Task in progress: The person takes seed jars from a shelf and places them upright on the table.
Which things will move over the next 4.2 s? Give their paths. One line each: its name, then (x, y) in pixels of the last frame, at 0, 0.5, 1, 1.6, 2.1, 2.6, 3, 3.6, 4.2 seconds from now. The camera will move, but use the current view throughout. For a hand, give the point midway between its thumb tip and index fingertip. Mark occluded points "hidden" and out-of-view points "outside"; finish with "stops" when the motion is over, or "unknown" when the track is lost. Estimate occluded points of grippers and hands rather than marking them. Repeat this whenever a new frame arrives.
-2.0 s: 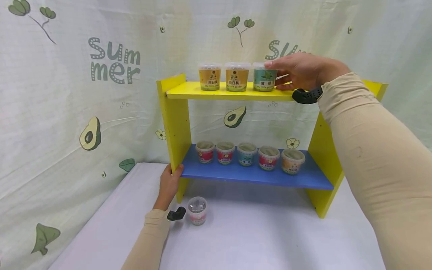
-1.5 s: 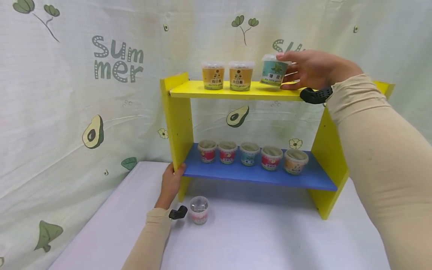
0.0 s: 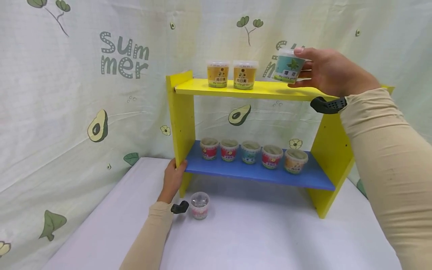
teal-label seed jar: (289, 66) (287, 68) (292, 69) (294, 73) (282, 88) (266, 117) (260, 136) (249, 158) (241, 175)
right hand: (294, 54) (292, 54) (299, 55) (302, 59) (290, 74) (271, 105) (265, 125) (253, 150) (244, 167)

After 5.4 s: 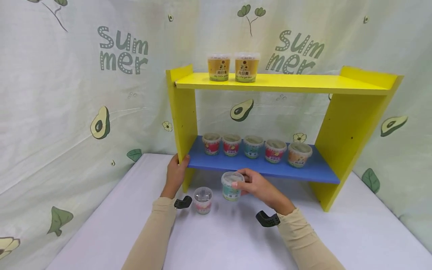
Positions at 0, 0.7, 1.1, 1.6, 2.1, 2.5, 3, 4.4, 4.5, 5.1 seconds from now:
teal-label seed jar: (232, 186) (227, 195) (226, 198) (226, 200) stops
right hand: (234, 182) (228, 192) (228, 194) (228, 197) (227, 199) (226, 199) (231, 190) (251, 167) (252, 165) (260, 152)

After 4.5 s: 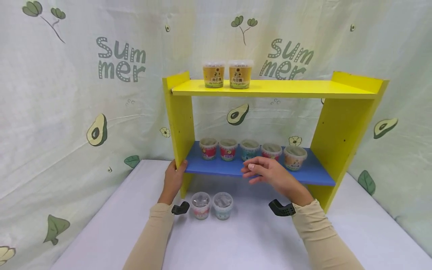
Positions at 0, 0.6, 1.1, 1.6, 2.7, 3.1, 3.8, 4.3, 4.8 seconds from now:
right hand: (248, 168) (255, 154) (255, 140) (250, 113) (263, 61) (262, 55) (255, 52) (248, 54) (240, 63)

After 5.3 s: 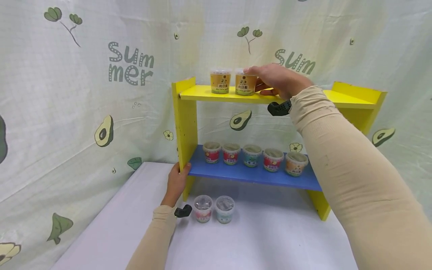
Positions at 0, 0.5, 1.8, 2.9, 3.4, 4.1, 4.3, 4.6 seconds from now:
yellow-label seed jar: (246, 83) (246, 82) (279, 72) (284, 115) (275, 146) (269, 167) (266, 172) (264, 176)
right hand: (246, 73) (247, 72) (285, 59) (291, 105) (282, 138) (275, 161) (271, 165) (269, 168)

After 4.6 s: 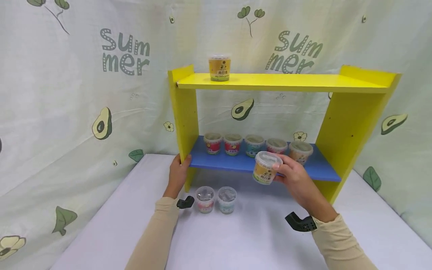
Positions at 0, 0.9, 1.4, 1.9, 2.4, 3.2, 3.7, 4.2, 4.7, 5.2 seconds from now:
yellow-label seed jar: (267, 168) (268, 175) (267, 177) (270, 182) (261, 192) (253, 200) (251, 201) stops
right hand: (272, 159) (274, 168) (274, 170) (275, 175) (266, 187) (257, 196) stops

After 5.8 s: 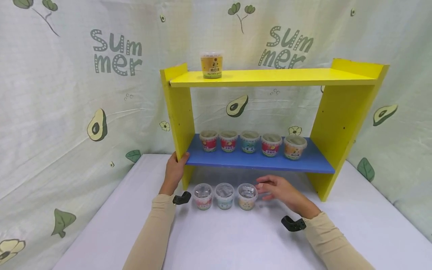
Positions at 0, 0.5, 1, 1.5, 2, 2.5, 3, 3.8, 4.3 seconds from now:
right hand: (261, 186) (268, 179) (268, 175) (267, 152) (262, 130) (256, 96) (249, 63) (232, 44) (220, 47)

